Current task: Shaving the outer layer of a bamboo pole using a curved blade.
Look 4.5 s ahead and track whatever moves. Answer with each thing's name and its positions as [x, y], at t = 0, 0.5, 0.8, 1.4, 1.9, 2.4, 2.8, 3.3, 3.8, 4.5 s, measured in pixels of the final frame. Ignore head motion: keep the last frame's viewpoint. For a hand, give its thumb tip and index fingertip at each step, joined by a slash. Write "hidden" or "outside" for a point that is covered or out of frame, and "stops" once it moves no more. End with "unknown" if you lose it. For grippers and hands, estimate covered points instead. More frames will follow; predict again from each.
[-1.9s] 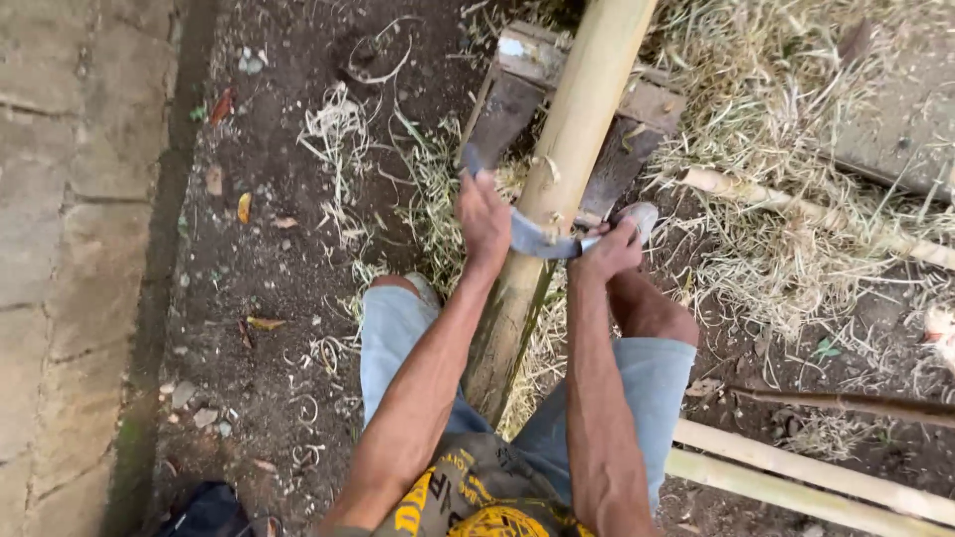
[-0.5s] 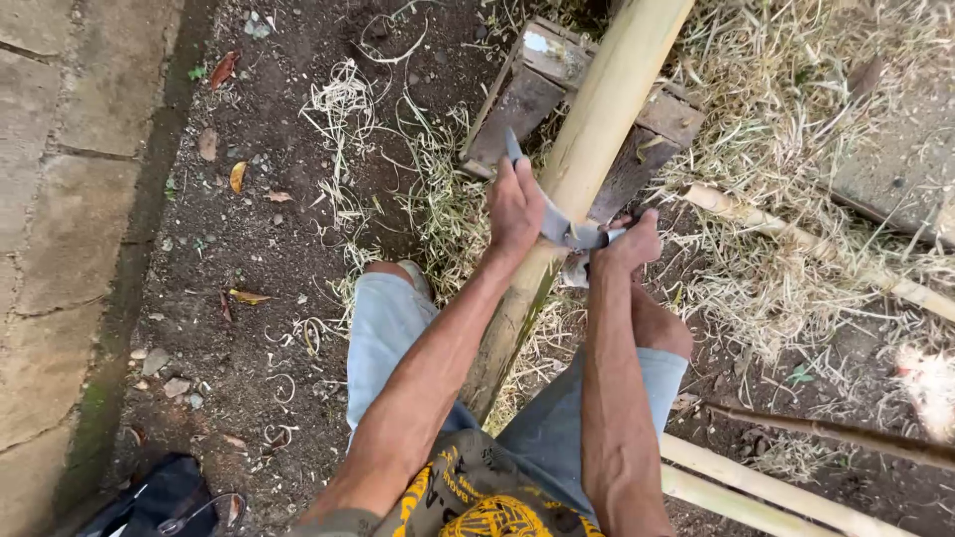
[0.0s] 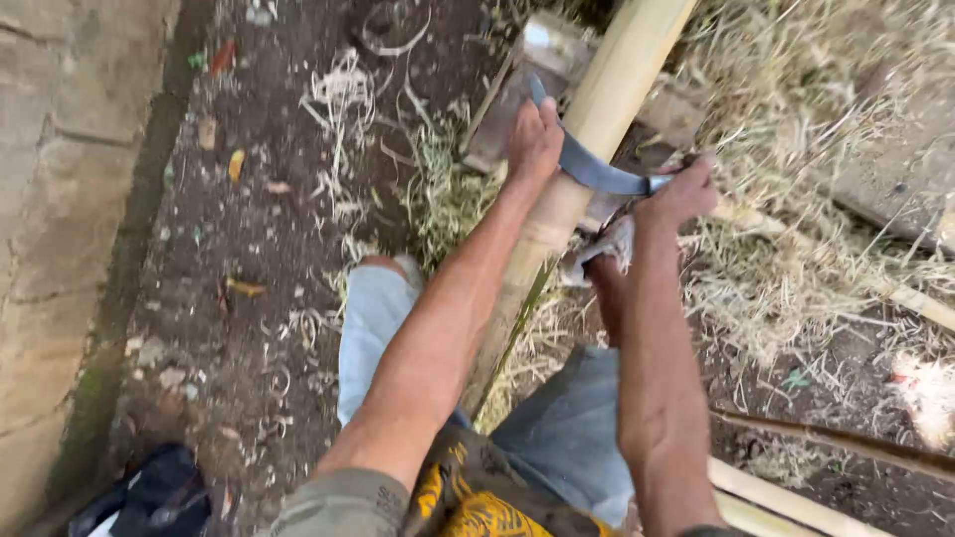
curved blade knife: [586, 169] [663, 257] [617, 311] [646, 361] [651, 345] [589, 277] [571, 320] [548, 298] [549, 229] [524, 272]
thick bamboo pole: [567, 198] [567, 198] [567, 198] [567, 198] [567, 198] [560, 233] [543, 242] [570, 224] stops
left hand: [549, 98]/[546, 113] [543, 288]/[545, 245] [539, 241]/[527, 209] [533, 213]/[534, 208] [520, 266]/[491, 229] [511, 380]/[469, 304] [500, 373]/[489, 317] [512, 297]/[507, 287] [520, 230]/[508, 222] [496, 276]/[487, 270]
right hand: [712, 157]/[691, 166] [701, 300]/[698, 309] [689, 354]/[682, 356] [719, 416]/[706, 413] [741, 419]/[729, 409] [701, 318]/[682, 318] [640, 321]/[622, 326] [644, 316]/[619, 314] [575, 263]/[606, 280] [553, 295]/[579, 309]

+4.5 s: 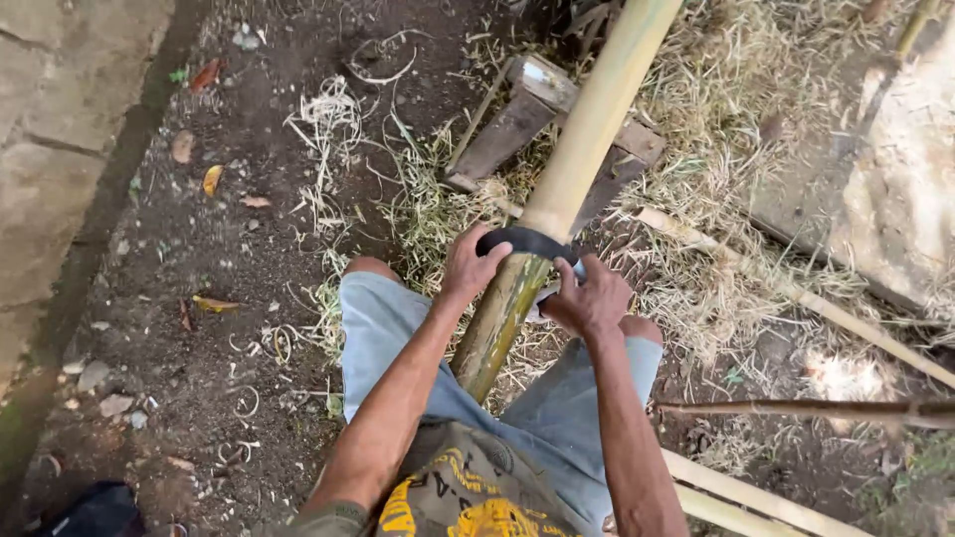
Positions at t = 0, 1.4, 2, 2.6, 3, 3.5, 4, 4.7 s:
curved blade knife: [534, 243] [550, 246] [561, 226] [567, 225] [577, 218] [570, 244] stops
left hand: [509, 245]/[498, 242] [527, 248]/[509, 234] [534, 229]/[526, 228] [534, 237]/[523, 231] [552, 222]/[537, 222] [546, 240]/[531, 234] [556, 233]/[544, 213] [549, 233]/[538, 219]
right hand: [562, 262]/[582, 279] [574, 267]/[590, 277] [587, 248]/[604, 273] [586, 251]/[603, 256] [598, 243]/[607, 261] [590, 266]/[602, 277] [587, 266]/[593, 282] [584, 270]/[593, 276]

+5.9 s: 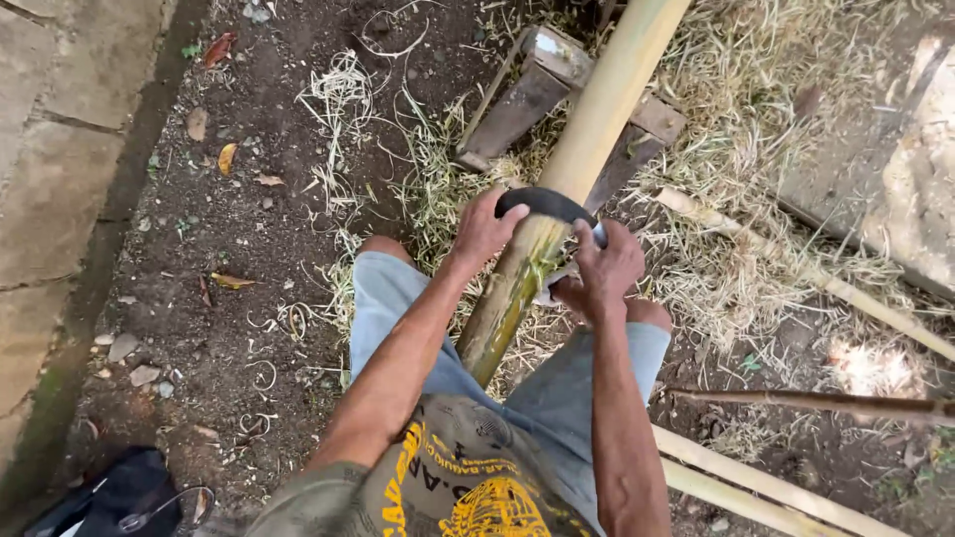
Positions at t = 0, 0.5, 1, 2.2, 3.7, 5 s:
curved blade knife: [551, 203] [558, 210] [561, 218] [550, 246] [562, 261] [555, 252]
left hand: [520, 207]/[511, 209] [531, 215]/[517, 212] [536, 220]/[523, 203] [526, 246]/[509, 240] [536, 257]/[537, 249] [530, 246]/[516, 241]
right hand: [577, 223]/[599, 235] [581, 232]/[597, 231] [580, 239]/[589, 236] [578, 266]/[586, 258] [572, 276]/[584, 281] [569, 262]/[586, 264]

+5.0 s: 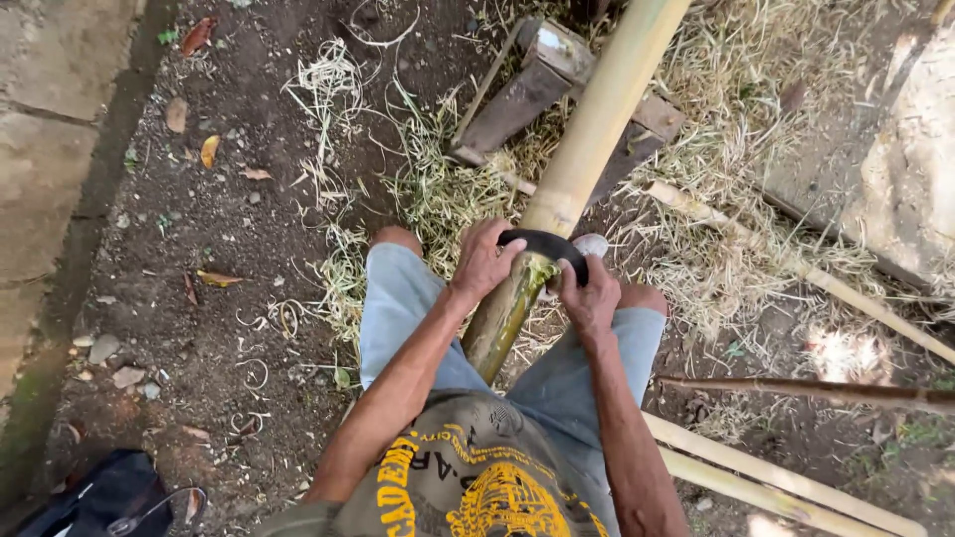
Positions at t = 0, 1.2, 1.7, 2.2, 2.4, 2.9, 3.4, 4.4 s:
curved blade knife: [551, 246] [604, 249] [622, 264] [595, 333] [615, 353] [623, 338] [601, 329] [585, 190]
thick bamboo pole: [561, 198] [595, 144] [583, 178] [561, 200] [555, 198] [599, 208] [575, 205] [575, 205]
left hand: [525, 240]/[512, 235] [541, 309]/[498, 254] [549, 305]/[503, 253] [531, 297]/[502, 250] [537, 295]/[500, 244] [465, 430]/[492, 386] outside [544, 182]/[550, 161]
right hand: [565, 256]/[580, 258] [606, 258]/[586, 264] [613, 282]/[595, 285] [584, 355]/[564, 356] [604, 379]/[585, 376] [605, 363]/[591, 368] [584, 358]/[574, 365] [599, 207]/[619, 224]

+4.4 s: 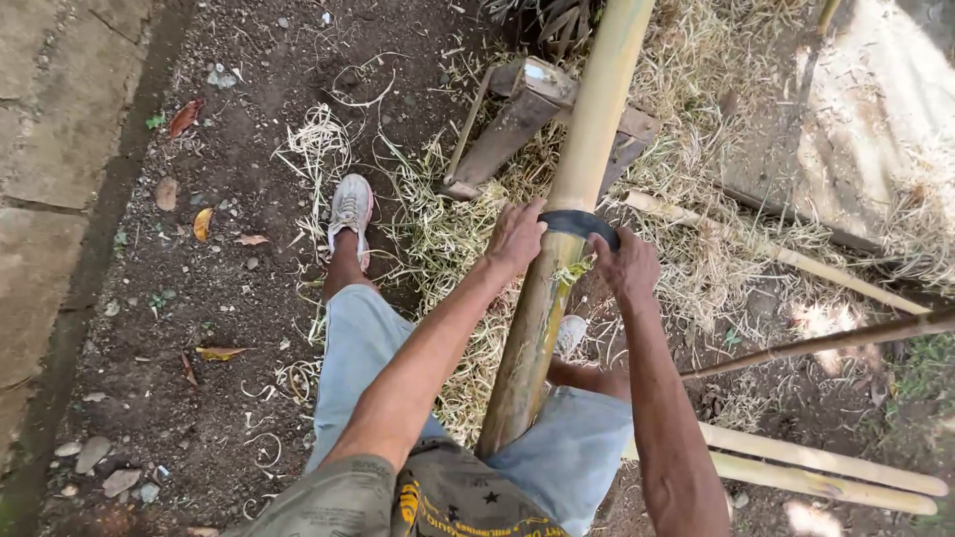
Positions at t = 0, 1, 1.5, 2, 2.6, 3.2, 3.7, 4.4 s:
curved blade knife: [577, 222] [553, 334] [554, 294] [570, 236] [542, 329] [576, 219] [549, 291] [562, 255]
left hand: [539, 220]/[542, 200] [521, 337]/[515, 329] [527, 295]/[526, 302] [540, 236]/[540, 232] [511, 335]/[506, 337] [547, 224]/[548, 221] [518, 295]/[514, 298] [532, 267]/[529, 273]
right hand: [593, 236]/[614, 248] [568, 346]/[588, 342] [583, 304]/[590, 291] [603, 239]/[609, 243] [570, 337]/[584, 326] [601, 232]/[615, 230] [578, 306]/[593, 303] [593, 256]/[605, 252]

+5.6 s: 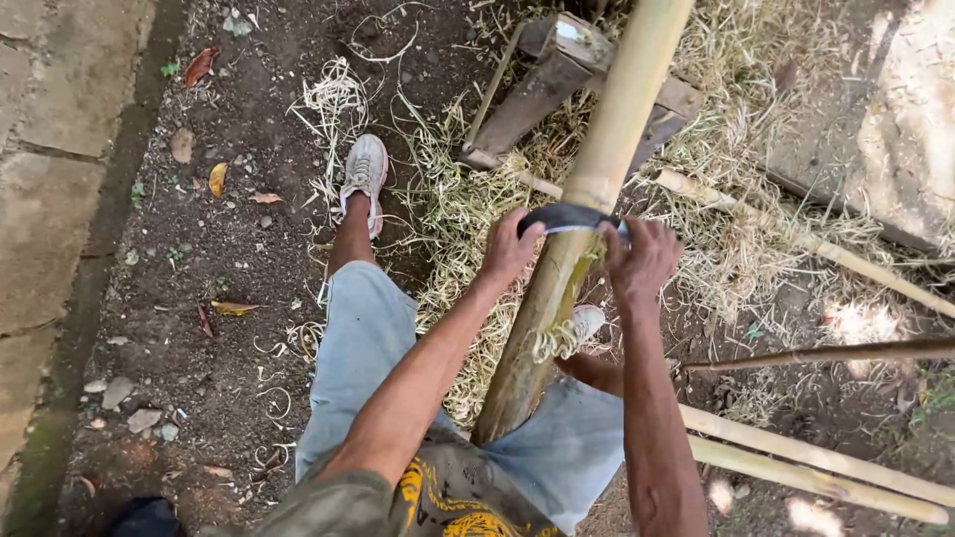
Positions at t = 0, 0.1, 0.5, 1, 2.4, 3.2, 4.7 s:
curved blade knife: [570, 218] [571, 198] [564, 229] [526, 305] [553, 292] [554, 293] [570, 258]
left hand: [540, 223]/[533, 231] [542, 205]/[539, 210] [534, 232]/[525, 226] [497, 309]/[492, 313] [520, 296]/[511, 295] [523, 299]/[509, 295] [543, 263]/[532, 258]
right hand: [602, 223]/[622, 227] [606, 210]/[624, 213] [596, 246]/[618, 245] [560, 319]/[578, 310] [576, 309]/[590, 302] [577, 313]/[593, 305] [598, 279]/[610, 269]

